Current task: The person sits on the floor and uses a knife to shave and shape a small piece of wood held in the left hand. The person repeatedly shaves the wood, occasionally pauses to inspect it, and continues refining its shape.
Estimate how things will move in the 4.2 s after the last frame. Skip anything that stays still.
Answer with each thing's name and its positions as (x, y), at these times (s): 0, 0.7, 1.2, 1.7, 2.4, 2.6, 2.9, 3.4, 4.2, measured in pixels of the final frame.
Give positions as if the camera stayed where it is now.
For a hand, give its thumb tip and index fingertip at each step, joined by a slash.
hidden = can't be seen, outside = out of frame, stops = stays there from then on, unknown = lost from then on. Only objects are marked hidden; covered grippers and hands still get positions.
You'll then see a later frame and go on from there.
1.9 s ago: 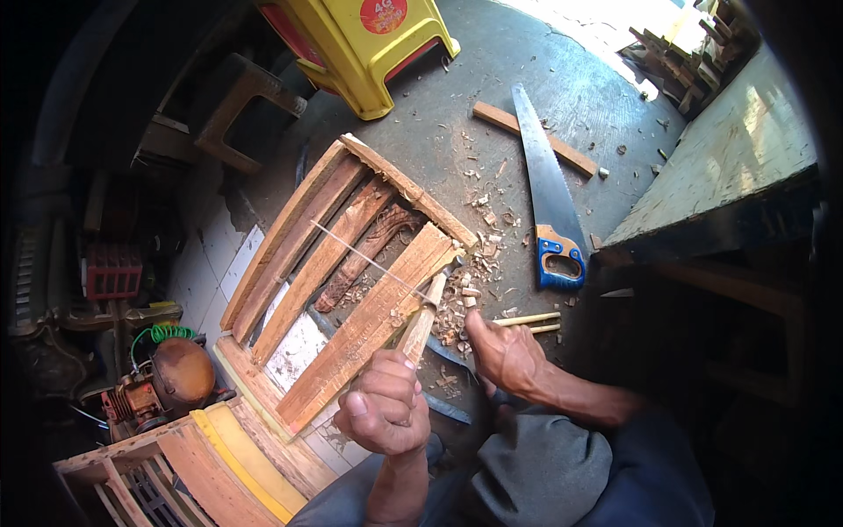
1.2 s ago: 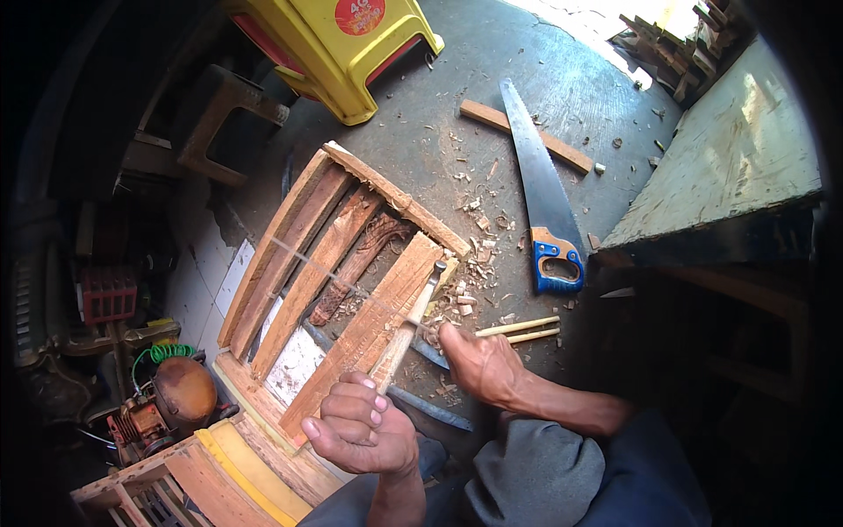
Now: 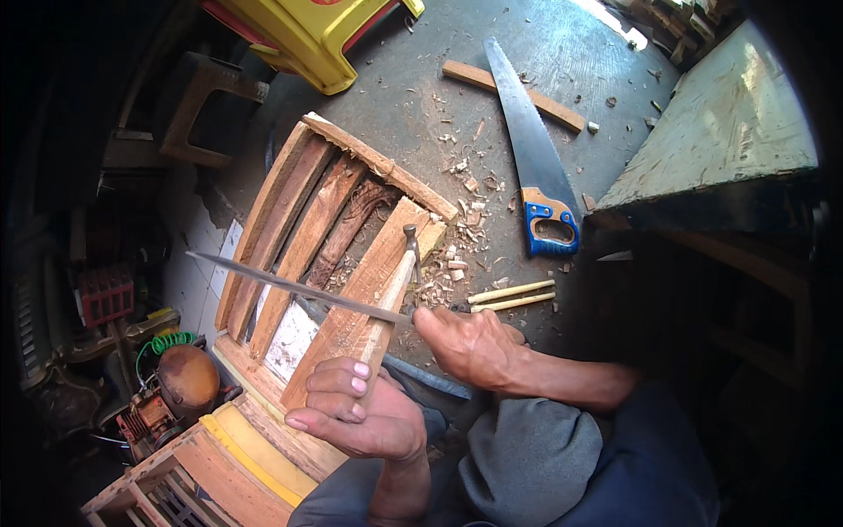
hammer with pale wooden handle: (382, 320) (360, 324) (353, 333) (345, 333) (358, 340) (358, 339) stops
long steel knife: (348, 303) (365, 299) (368, 283) (343, 318) (390, 262) (395, 263) (374, 291) (368, 294) (389, 264)
left hand: (284, 419)/(346, 416) (258, 417)/(305, 409) (263, 420)/(307, 414) (250, 410)/(290, 405) (287, 427)/(329, 420) (282, 426)/(326, 420) (265, 420)/(308, 411) stops
right hand: (436, 337)/(429, 323) (433, 328)/(430, 315) (433, 315)/(430, 303) (418, 342)/(412, 326) (446, 300)/(441, 287) (455, 301)/(450, 286) (446, 321)/(442, 307) (446, 317)/(438, 303) (447, 291)/(444, 280)

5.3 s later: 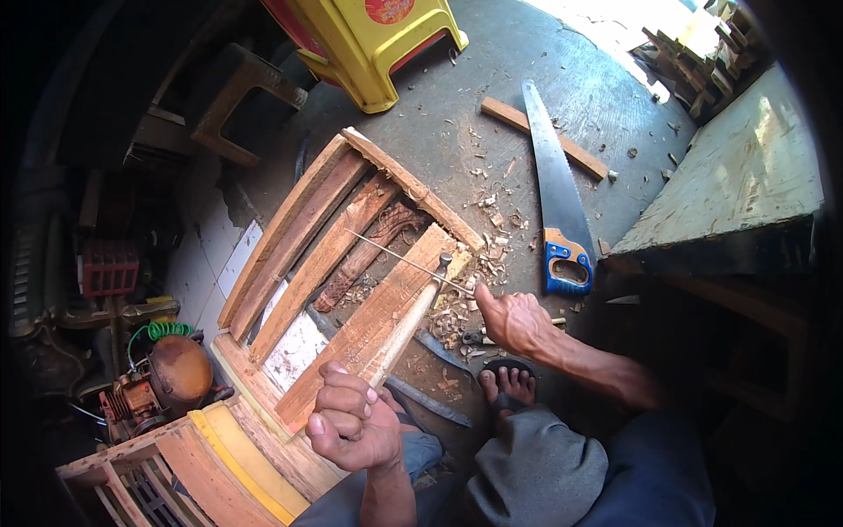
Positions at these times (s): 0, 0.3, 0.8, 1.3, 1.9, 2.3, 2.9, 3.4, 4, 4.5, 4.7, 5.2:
hammer with pale wooden handle: (400, 336) (389, 336) (392, 338) (393, 339) (394, 310) (368, 333) (365, 346) (370, 362) (378, 363) (381, 362) (370, 357) (370, 353)
long steel knife: (441, 279) (407, 288) (417, 281) (417, 274) (419, 272) (382, 304) (385, 311) (409, 303) (401, 309) (413, 298) (381, 310) (392, 300)
left hand: (309, 416)/(349, 433) (308, 406)/(344, 425) (312, 408)/(348, 425) (318, 410)/(353, 427) (300, 332)/(353, 356) (283, 355)/(261, 354) (303, 385)/(315, 378) (311, 404)/(328, 388) (332, 412)/(338, 395) (325, 406)/(334, 389) (310, 402)/(327, 387) (302, 399)/(322, 385)
right hand: (491, 314)/(492, 302) (478, 318)/(477, 305) (475, 314)/(475, 302) (478, 313)/(475, 300) (454, 313)/(466, 306) (446, 345)/(454, 334) (457, 352)/(460, 339) (465, 346)/(474, 338) (474, 351)/(478, 341) (471, 338)/(469, 326) (450, 355)/(453, 347) (458, 347)/(460, 335)

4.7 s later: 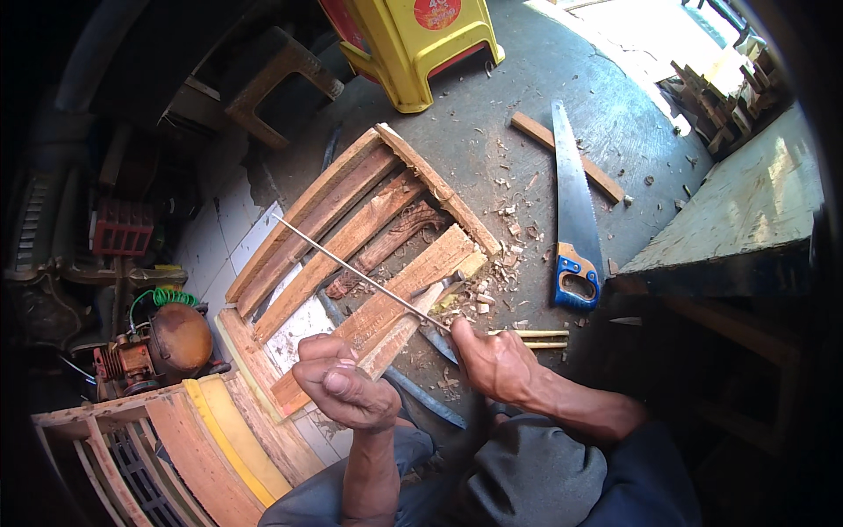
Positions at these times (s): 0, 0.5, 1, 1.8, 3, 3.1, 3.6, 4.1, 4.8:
hammer with pale wooden handle: (393, 339) (392, 335) (390, 336) (379, 323) (382, 334) (381, 337) (382, 338) (383, 343) (365, 323)
long steel knife: (399, 300) (410, 293) (406, 296) (367, 278) (402, 301) (394, 298) (403, 298) (427, 289) (427, 232)
left hand: (329, 375)/(344, 364) (321, 371)/(339, 362) (315, 372)/(338, 366) (295, 347)/(319, 351) (308, 364)/(331, 360) (310, 366)/(334, 359) (308, 365)/(330, 358) (315, 368)/(337, 362) (281, 344)/(304, 341)
right hand: (461, 352)/(465, 344) (468, 346)/(472, 334) (468, 347)/(473, 337) (446, 351)/(461, 343) (465, 351)/(472, 342) (469, 350)/(473, 343) (469, 346)/(473, 338) (478, 340)/(480, 329) (465, 341)/(475, 309)

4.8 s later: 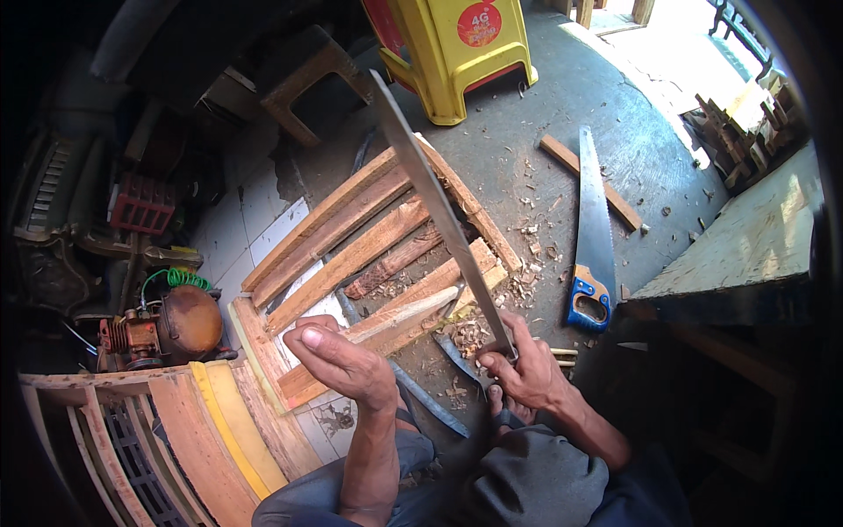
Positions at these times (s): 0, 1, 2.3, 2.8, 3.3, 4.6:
hammer with pale wooden handle: (394, 321) (402, 325) (402, 330) (408, 331) (428, 312) (423, 341)
long steel knife: (456, 242) (409, 285) (436, 312) (437, 307) (440, 280) (403, 312)
left hand: (310, 334)/(331, 334) (328, 336)/(349, 339) (339, 342)/(360, 341) (344, 344)/(366, 342) (363, 318)/(383, 312) (365, 396)/(376, 378)
right hand: (483, 349)/(494, 319) (477, 353)/(488, 349) (504, 373)/(510, 365) (506, 371)/(515, 367) (501, 366)/(501, 350) (494, 374)/(503, 369)

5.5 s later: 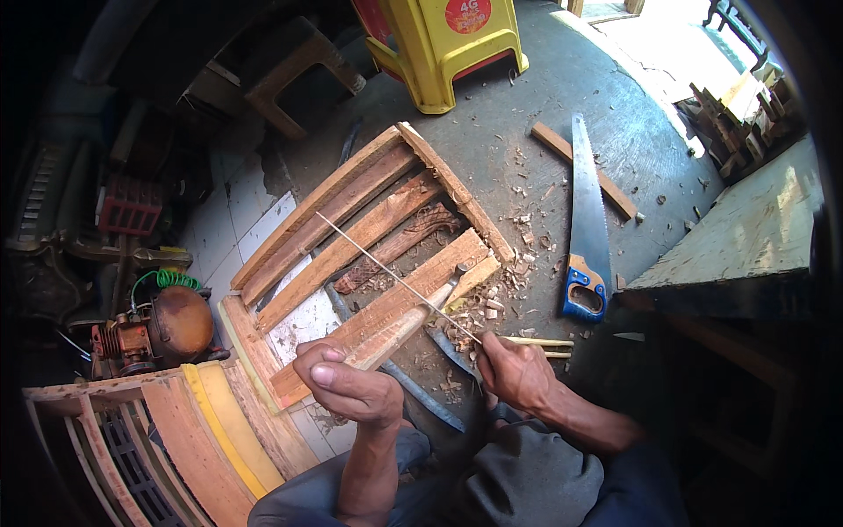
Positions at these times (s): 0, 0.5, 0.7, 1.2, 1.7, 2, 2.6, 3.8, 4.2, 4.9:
hammer with pale wooden handle: (396, 332) (390, 328) (388, 321) (383, 320) (388, 318) (385, 319) (379, 304) (397, 307) (395, 327) (409, 322)
long steel knife: (424, 300) (410, 306) (377, 308) (391, 292) (390, 307) (409, 298) (457, 272) (474, 271) (466, 283) (472, 273)
left hand: (314, 369)/(339, 359) (303, 350)/(328, 343) (301, 344)/(325, 339) (290, 348)/(314, 342) (296, 345)/(321, 341) (290, 344)/(315, 341) (274, 298)/(310, 299) (287, 326)/(317, 358) (319, 341)/(344, 363) (346, 332)/(393, 324)
right hand: (481, 363)/(478, 347) (471, 369)/(473, 354) (470, 362)/(475, 351) (472, 363)/(477, 351) (475, 363)/(478, 350) (482, 359)/(489, 352) (497, 341)/(504, 338) (499, 341)/(505, 336) (494, 345)/(501, 341) (494, 345)/(500, 341)

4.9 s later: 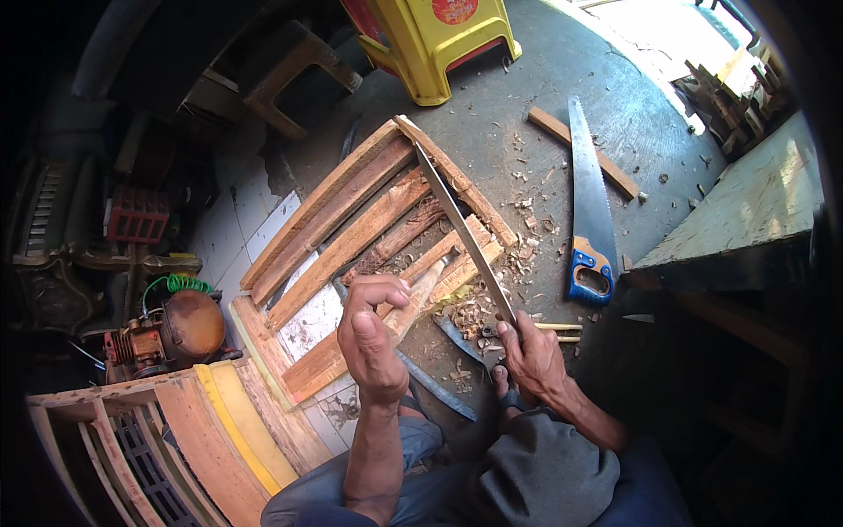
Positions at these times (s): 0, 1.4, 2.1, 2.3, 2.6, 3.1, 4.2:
hammer with pale wooden handle: (410, 303) (387, 304) (398, 305) (397, 306) (401, 299) (400, 296) (391, 279)
long steel knife: (477, 257) (438, 278) (406, 280) (385, 265) (397, 273) (403, 266) (413, 255)
left hand: (346, 314)/(395, 306) (325, 309)/(346, 316) (336, 306)/(353, 313) (333, 306)/(349, 312) (339, 310)/(354, 318) (336, 305)/(354, 314) (363, 306)/(348, 281)
right hand: (502, 329)/(508, 325) (486, 344)/(488, 332) (473, 340)/(484, 333) (472, 340)/(483, 331) (479, 340)/(486, 331) (477, 340)/(485, 332) (477, 332)/(486, 327)

